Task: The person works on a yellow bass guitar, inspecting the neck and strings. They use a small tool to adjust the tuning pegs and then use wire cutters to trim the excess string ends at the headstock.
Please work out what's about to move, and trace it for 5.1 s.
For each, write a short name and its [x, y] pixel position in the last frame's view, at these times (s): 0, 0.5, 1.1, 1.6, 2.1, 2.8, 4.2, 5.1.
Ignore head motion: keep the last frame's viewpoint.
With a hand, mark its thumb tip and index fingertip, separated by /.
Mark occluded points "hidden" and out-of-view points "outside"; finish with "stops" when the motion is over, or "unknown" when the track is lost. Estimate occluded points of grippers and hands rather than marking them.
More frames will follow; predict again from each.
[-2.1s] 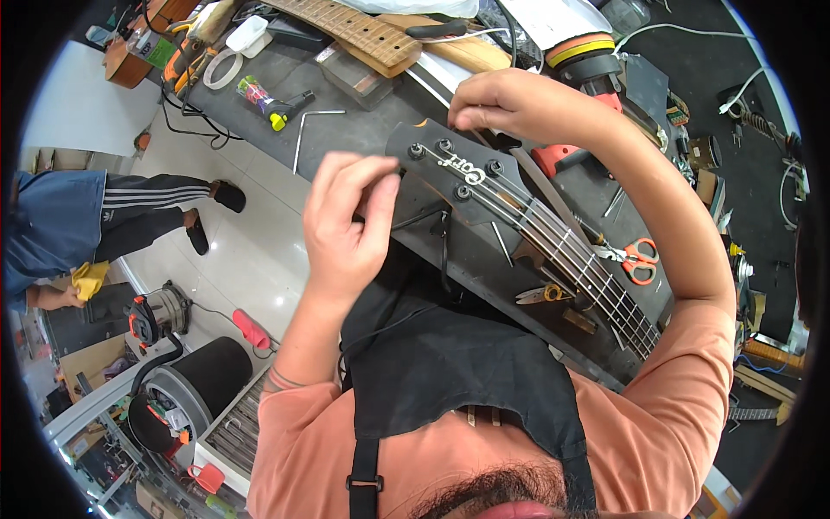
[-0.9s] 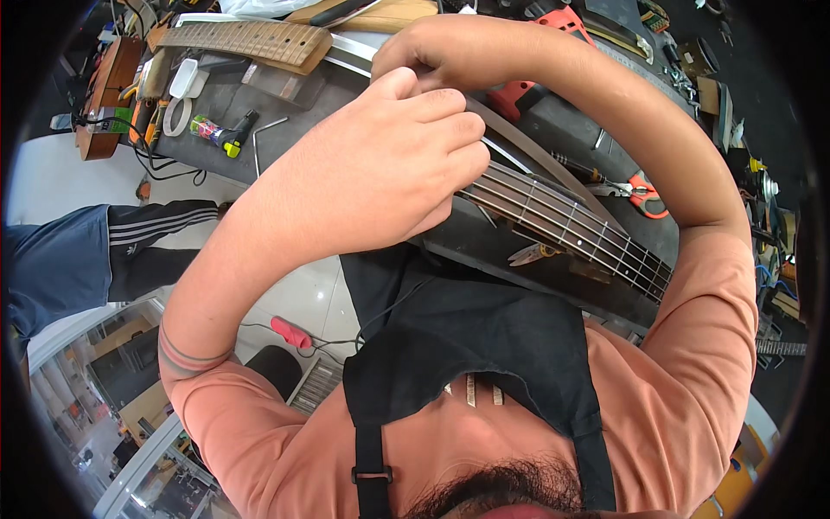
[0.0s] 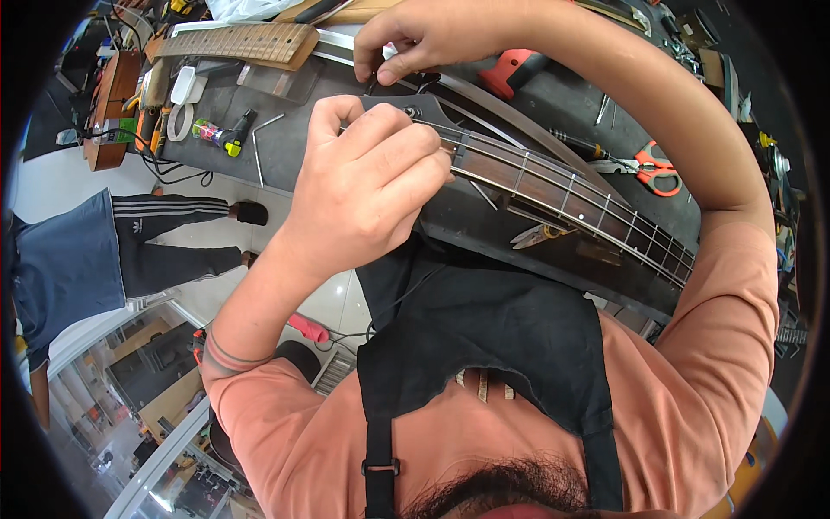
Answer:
left hand: [444, 180]/[446, 163] [441, 180]/[448, 157] [423, 168]/[454, 136] [421, 153]/[450, 127] [422, 130]/[459, 111] [439, 119]/[452, 114] [425, 166]/[452, 152] [326, 149]/[360, 170]
right hand: [383, 79]/[379, 75] [363, 82]/[370, 73] [382, 78]/[374, 72] [374, 75]/[389, 60] [383, 88]/[364, 79] [392, 77]/[375, 72] [496, 177]/[504, 167] [485, 170]/[496, 163]

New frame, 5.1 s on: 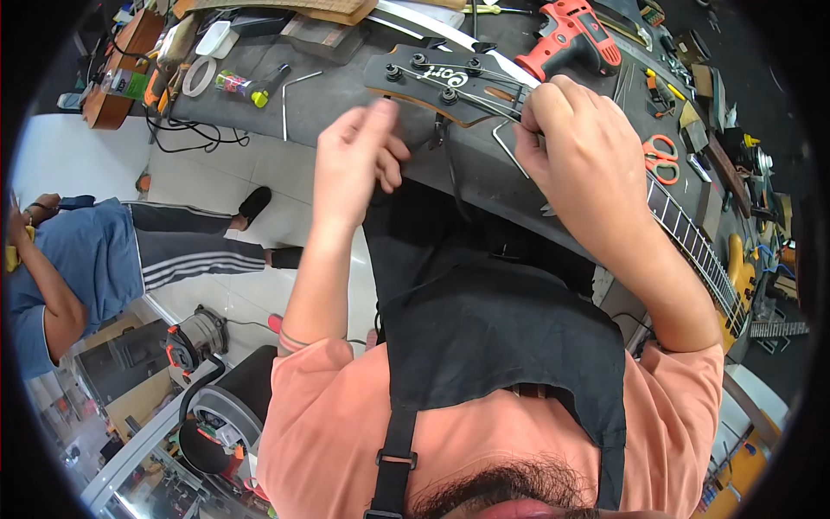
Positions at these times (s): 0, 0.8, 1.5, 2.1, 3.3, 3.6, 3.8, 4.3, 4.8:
L-shaped metal hex key: [506, 147] [506, 147] [506, 147] [506, 147] [538, 209] [548, 231] [548, 237] [559, 241] [561, 247]
left hand: [374, 98]/[398, 129] [386, 131]/[380, 133] [394, 137]/[388, 137] [474, 196]/[491, 182] [523, 263]/[538, 255] [506, 258]/[517, 255] [513, 257]/[529, 255] [533, 268]/[542, 257] [533, 279]/[546, 265]
right hand: [532, 128]/[547, 118] [565, 109]/[559, 101] [609, 165]/[605, 132] [608, 196]/[610, 178] [547, 236]/[549, 256] [565, 229]/[559, 255] [563, 239]/[553, 251] [557, 252]/[545, 245] [560, 251]/[545, 247]

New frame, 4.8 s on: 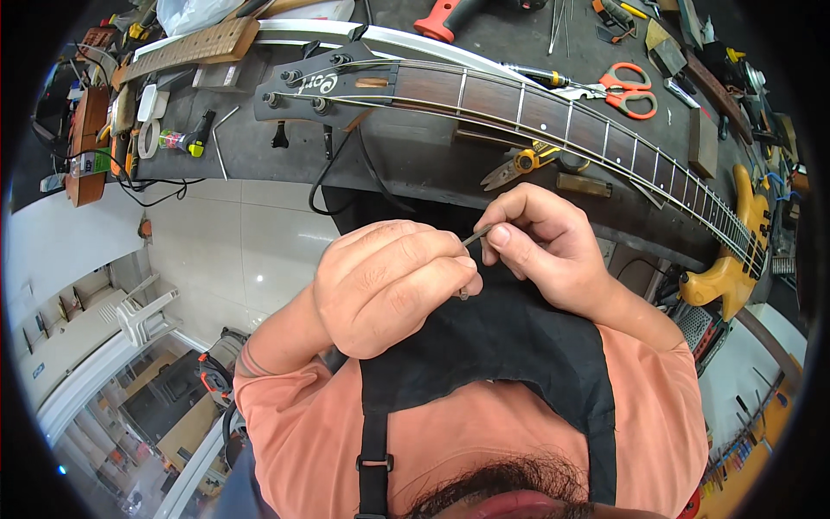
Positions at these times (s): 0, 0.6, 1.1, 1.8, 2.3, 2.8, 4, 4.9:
L-shaped metal hex key: [471, 240] [468, 246] [473, 240] [342, 28] [345, 17] hidden hidden [364, 56]
left hand: [465, 272]/[459, 262] [487, 282]/[503, 277] [486, 281]/[507, 281] [356, 38]/[362, 21] [360, 33]/[367, 12] [359, 25]/[362, 10] [372, 12]/[368, 35] [343, 67]/[331, 37]
right hand: [495, 233]/[480, 230] [490, 235]/[477, 229] [505, 222]/[494, 221] [540, 157]/[559, 74] [540, 159]/[555, 81] [534, 160]/[558, 89] [528, 159]/[558, 100] [434, 99]/[422, 75]

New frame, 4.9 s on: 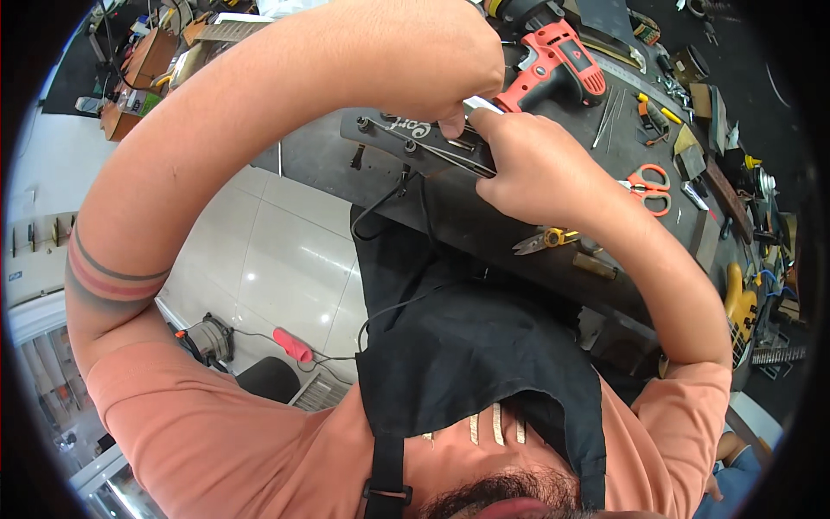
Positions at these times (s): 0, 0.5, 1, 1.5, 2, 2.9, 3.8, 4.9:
L-shaped metal hex key: [464, 121] [464, 122] hidden hidden hidden hidden [463, 137] [459, 151]
left hand: [441, 122]/[436, 90] [441, 114]/[435, 96] [445, 123]/[433, 106] [447, 149]/[426, 148] [424, 126]/[423, 126] [426, 143]/[418, 138] [440, 149]/[445, 142] [439, 214]/[431, 201]
right hand: [497, 169]/[492, 144] [496, 174]/[486, 156] [497, 172]/[488, 159] [496, 178]/[491, 154] [493, 174]/[490, 150] [496, 171]/[491, 155] [499, 189]/[496, 165] [501, 211]/[497, 174]

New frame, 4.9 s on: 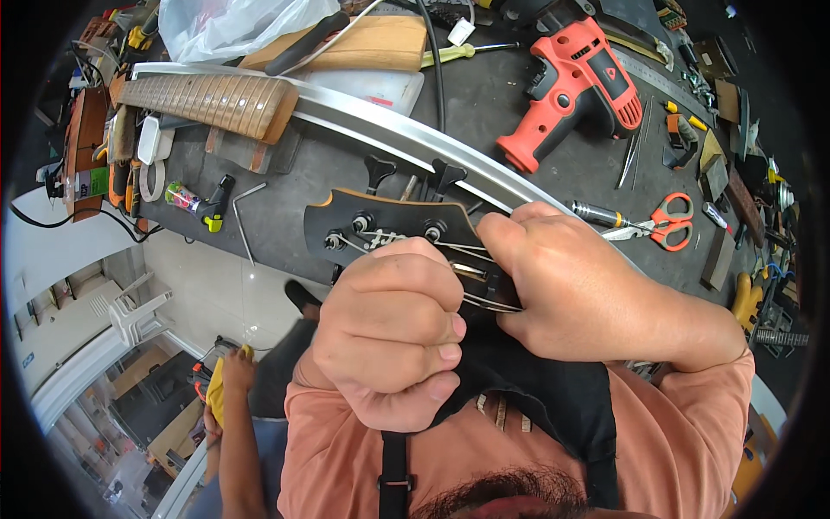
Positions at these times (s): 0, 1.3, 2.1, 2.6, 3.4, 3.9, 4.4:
L-shaped metal hex key: [464, 270] [462, 273] [496, 461] [614, 469] [626, 434] [584, 412] [580, 406]
left hand: [449, 378]/[437, 352] [455, 282]/[442, 279] [455, 473]/[433, 474] [580, 474]/[583, 514] [597, 407]/[621, 414] [565, 397]/[571, 398] [557, 393]/[562, 390]
right hand: [514, 302]/[509, 259] [513, 287]/[507, 247] [526, 457]/[519, 426] [635, 457]/[615, 442] [670, 436]/[648, 430] [601, 429]/[584, 417] [601, 430]/[587, 417]

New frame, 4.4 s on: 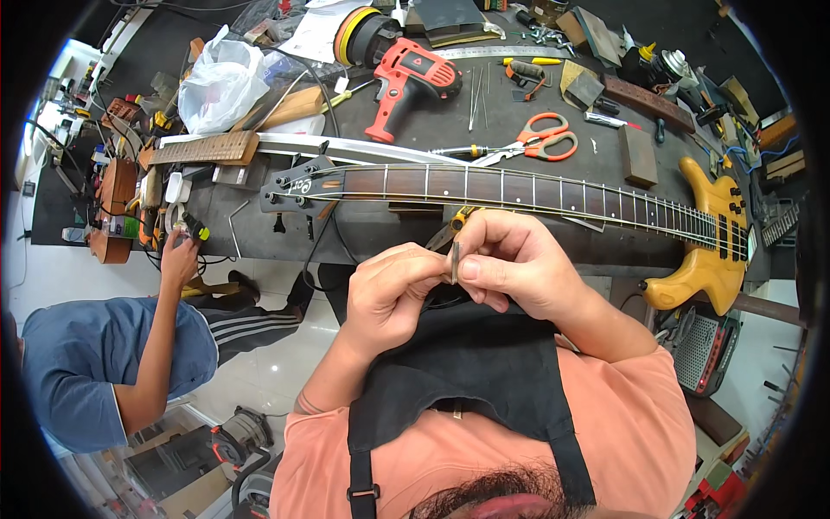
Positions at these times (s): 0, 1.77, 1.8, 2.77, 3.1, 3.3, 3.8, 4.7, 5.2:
L-shaped metal hex key: [455, 267] [442, 324] [442, 325] [444, 325] [445, 319] [446, 318] [443, 311] [424, 294] [428, 307]
left hand: [443, 274]/[442, 267] [429, 336]/[422, 317] [431, 337]/[423, 317] [437, 345]/[427, 318] [437, 338]/[429, 313] [438, 337]/[433, 312] [436, 325]/[433, 304] [420, 301]/[415, 290] [423, 315]/[415, 303]
right hand: [465, 264]/[457, 267] [447, 296]/[444, 296] [448, 296]/[444, 297] [447, 291]/[439, 299] [449, 287]/[442, 295] [451, 286]/[442, 294] [453, 288]/[443, 296] [451, 286]/[435, 289] [449, 299]/[436, 296]

